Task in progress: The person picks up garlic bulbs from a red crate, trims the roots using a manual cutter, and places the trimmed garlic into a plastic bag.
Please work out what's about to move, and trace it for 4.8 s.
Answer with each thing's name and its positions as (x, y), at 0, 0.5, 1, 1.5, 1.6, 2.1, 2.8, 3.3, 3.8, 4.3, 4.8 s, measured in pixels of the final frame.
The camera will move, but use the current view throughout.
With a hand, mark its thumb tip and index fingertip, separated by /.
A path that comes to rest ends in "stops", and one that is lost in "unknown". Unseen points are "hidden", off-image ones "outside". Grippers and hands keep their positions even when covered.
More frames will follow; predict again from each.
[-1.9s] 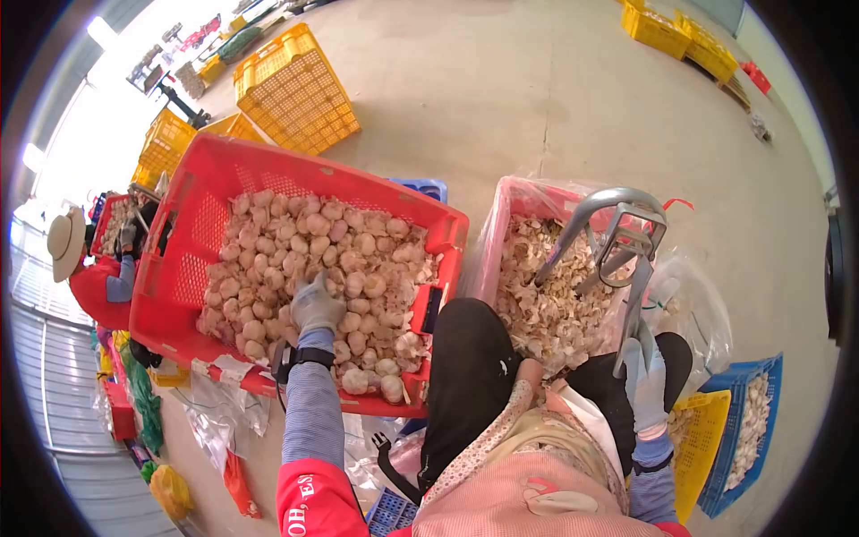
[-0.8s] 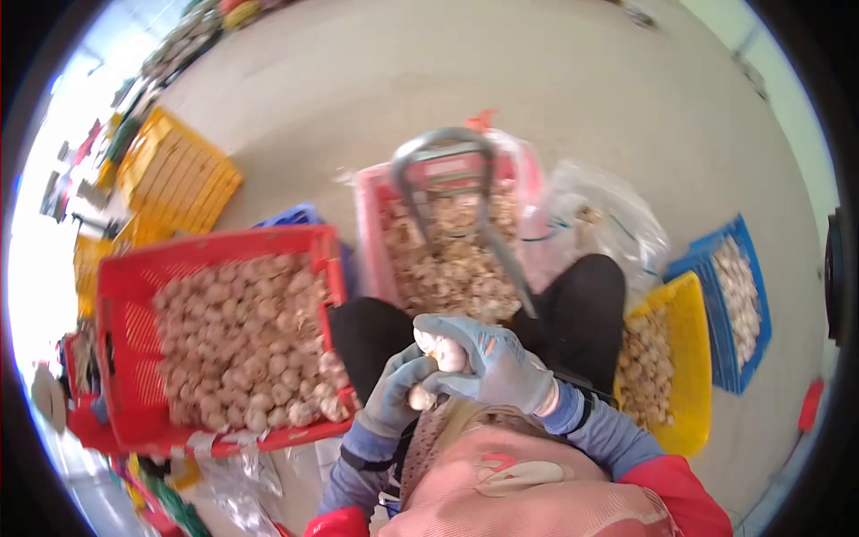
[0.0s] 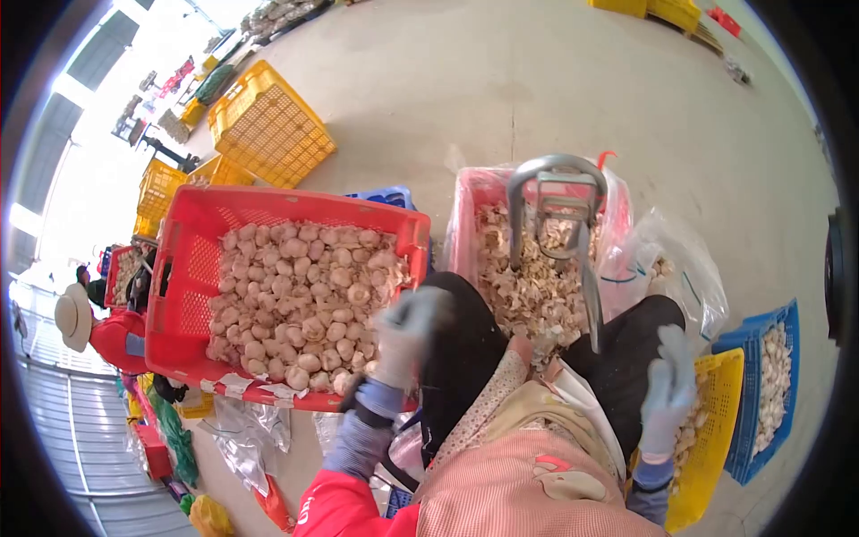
metal cutter lever: (589, 285) (597, 262) (599, 286) (591, 288) (588, 283) (591, 278) (597, 277) (594, 287) (593, 277) stops
garlic bulb: hidden (353, 269) (537, 292) (549, 274) (549, 274) (567, 335) (558, 278) (556, 270) (565, 335) (564, 350) (558, 369)
left hand: (429, 299)/(440, 296) (361, 270)/(346, 260) (529, 307)/(532, 277) (543, 288)/(546, 264) (546, 288)/(545, 261) (554, 363)/(553, 312) (550, 292)/(562, 263) (541, 275)/(558, 262) (559, 344)/(562, 334) (570, 367)/(565, 338) (566, 379)/(563, 345)
right hand: (661, 361)/(670, 332) (584, 323)/(587, 314) (605, 346)/(596, 349) (584, 335)/(586, 328) (580, 327)/(591, 315) (559, 357)/(583, 317) (593, 335)/(584, 332) (594, 344)/(590, 338) (573, 354)/(581, 319) (577, 339)/(561, 352) (577, 347)/(569, 356)

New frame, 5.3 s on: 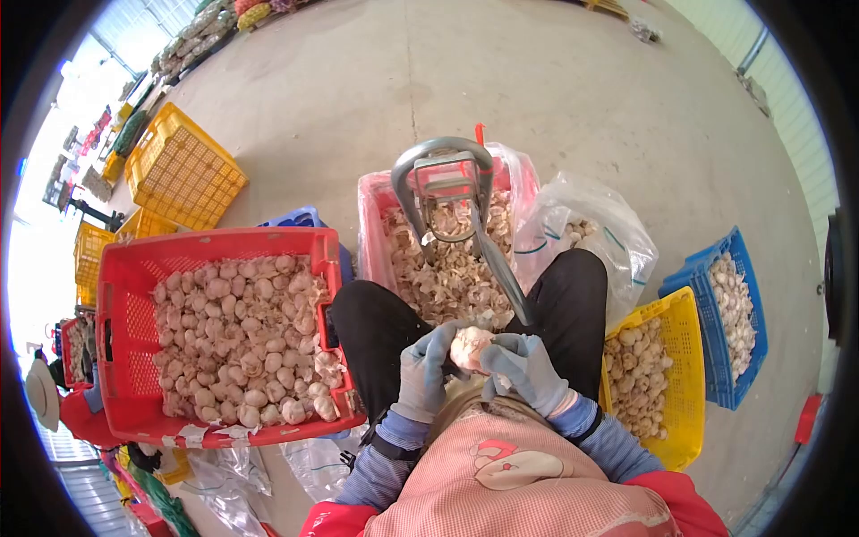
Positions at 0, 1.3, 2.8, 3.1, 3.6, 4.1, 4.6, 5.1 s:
clear plastic bag: (588, 232) (588, 232) (612, 226) (631, 261) (594, 251) (569, 234) (571, 223) (603, 219)
garlic bulb: (471, 348) (450, 349) hidden hidden hidden hidden hidden hidden
left hand: (450, 337)/(467, 328) (469, 366)/(449, 322) (627, 251)/(620, 194) (621, 234)/(627, 169) (572, 199)/(584, 203) (538, 147)/(538, 158) (575, 256)/(566, 253) (580, 238)/(565, 235)
right hand: (485, 351)/(484, 365) (499, 331)/(491, 316) (662, 196)/(654, 200) (678, 246)/(665, 239) (689, 207)/(692, 200) (600, 279)/(597, 282) (602, 263)/(590, 265) (628, 202)/(625, 210)

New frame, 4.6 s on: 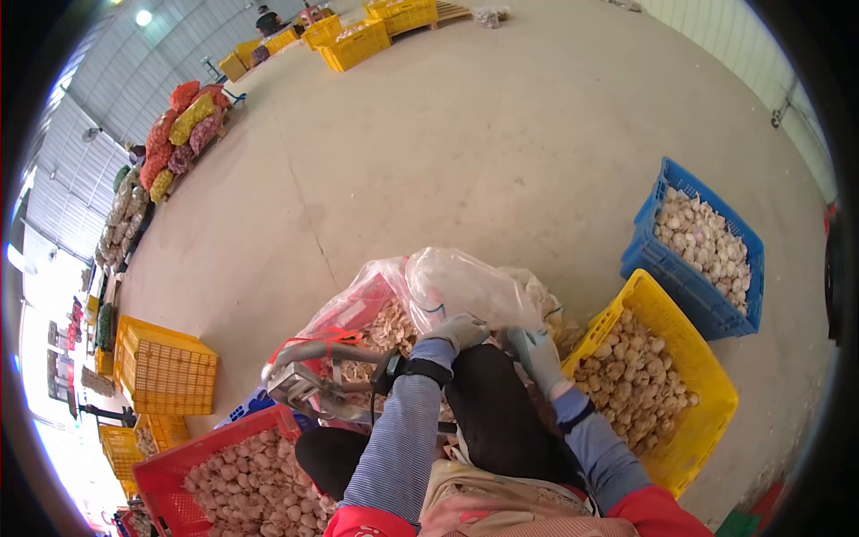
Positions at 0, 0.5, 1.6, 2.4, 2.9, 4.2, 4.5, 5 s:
metal cutter lever: (352, 412) (352, 412) (352, 412) (376, 402) (385, 397) (379, 401) (375, 407) (389, 411)
clear plastic bag: (476, 295) (500, 279) (494, 296) stops
left hand: (487, 334)/(482, 329) (477, 321)/(467, 320) (425, 493)/(427, 470) (234, 502)/(225, 498) (226, 485)/(228, 487) (495, 507)/(496, 480) (258, 498)/(254, 494) (293, 504)/(285, 492)
right hand: (512, 332)/(504, 336) (505, 262)/(512, 264) (516, 325)/(498, 328) (405, 415)/(404, 386) (408, 415)/(408, 393) (392, 421)/(384, 396) (381, 427)/(381, 395) (384, 484)/(368, 457)

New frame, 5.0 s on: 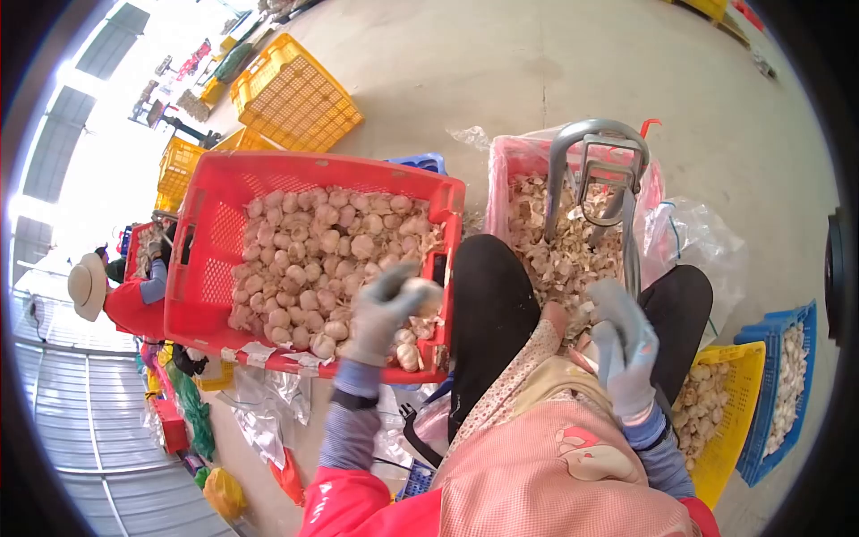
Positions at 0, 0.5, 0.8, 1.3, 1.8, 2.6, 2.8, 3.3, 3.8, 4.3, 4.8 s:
garlic bulb: (421, 297) (726, 394) hidden hidden hidden hidden hidden hidden hidden hidden hidden
left hand: (421, 288)/(416, 268) (671, 462)/(724, 425) (669, 461)/(716, 436) (656, 462)/(700, 434) (641, 468)/(685, 437) (626, 482)/(669, 450) (624, 482)/(665, 449) (613, 486)/(654, 452) (463, 222)/(457, 185) (241, 275)/(234, 291) (298, 259)/(282, 271)
right hand: (600, 327)/(608, 288) (743, 379)/(728, 363) (728, 402)/(727, 403) (688, 374)/(687, 369) (688, 374)/(688, 365) (688, 372)/(689, 366) (688, 374)/(690, 366) (688, 373)/(689, 367) (702, 337)/(704, 327) (702, 323)/(711, 320) (707, 327)/(715, 324)

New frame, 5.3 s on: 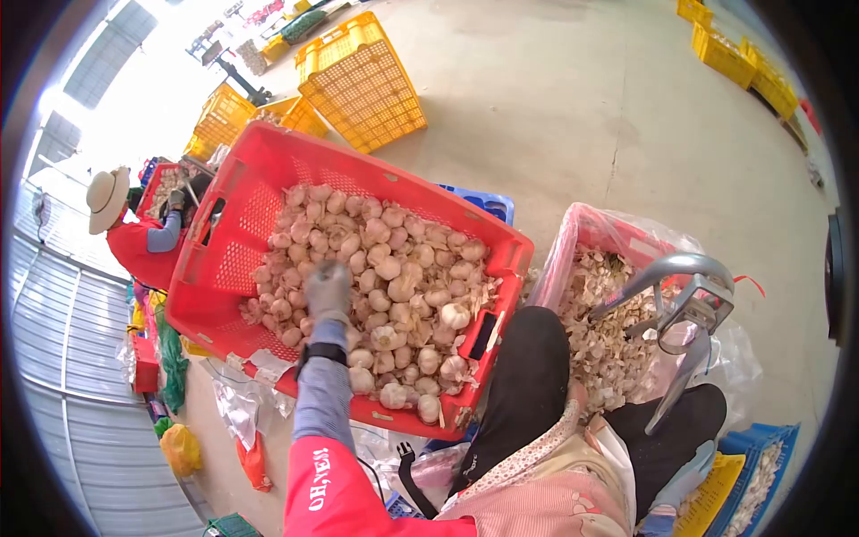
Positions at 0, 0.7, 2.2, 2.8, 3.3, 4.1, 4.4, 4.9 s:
garlic bulb: hidden hidden hidden (380, 233) (412, 273) hidden hidden hidden
garlic bulb: hidden hidden hidden hidden hidden (420, 295) (525, 366) hidden
left hand: (342, 264)/(337, 265) (333, 287)/(325, 268) (332, 269)/(320, 261) (395, 272)/(397, 242) (417, 290)/(412, 264) (421, 310)/(414, 280) (540, 390)/(539, 338) outside/(704, 530)
right hand: (706, 445)/(711, 441) (705, 441)/(712, 439) (704, 448)/(712, 445) (704, 444)/(709, 440) (565, 436)/(567, 404) (623, 430)/(621, 418) (623, 435)/(618, 422) (626, 459)/(629, 444)

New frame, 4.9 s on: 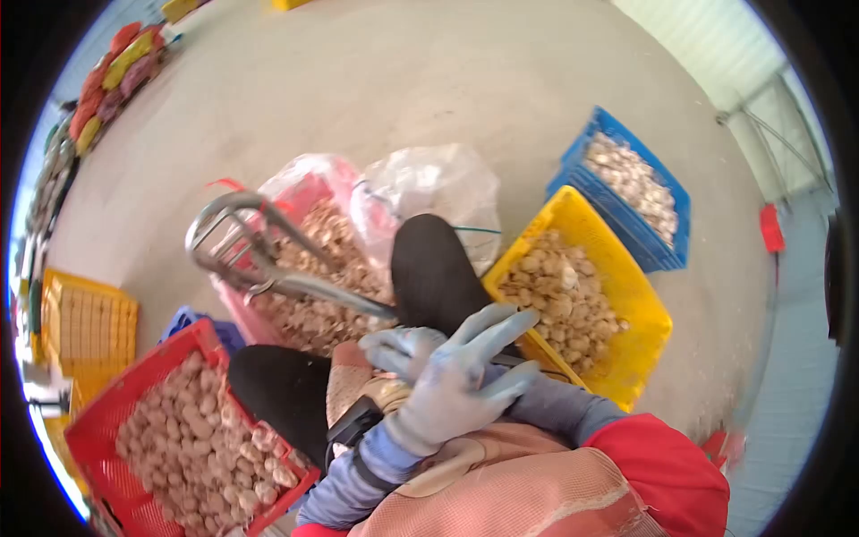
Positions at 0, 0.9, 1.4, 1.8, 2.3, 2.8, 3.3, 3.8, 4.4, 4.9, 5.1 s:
metal cutter lever: (322, 290) (318, 278) (302, 286) (321, 287) (307, 284) (310, 287) (329, 281) (306, 294) (306, 288) (311, 295) (318, 283)
garlic bulb: hidden (217, 410) (276, 313) (279, 308) (273, 312) (314, 343) (269, 326) (280, 310) (296, 320) (279, 317) (281, 306)
left hand: (532, 379)/(528, 316) (223, 408)/(205, 398) (289, 331)/(266, 299) (289, 327)/(272, 297) (280, 325)/(272, 302) (332, 362)/(295, 330) (270, 345)/(263, 314) (283, 317)/(275, 303) (302, 327)/(287, 319) (285, 326)/(274, 317) (281, 305)/(279, 298)
right hand: (380, 364)/(371, 352) (337, 321)/(343, 299) (335, 336)/(336, 324) (351, 340)/(355, 322) (330, 316)/(333, 278) (316, 328)/(314, 336) (331, 314)/(340, 308) (323, 323)/(329, 317) (320, 326)/(333, 324) (337, 318)/(344, 342) (333, 320)/(341, 325)

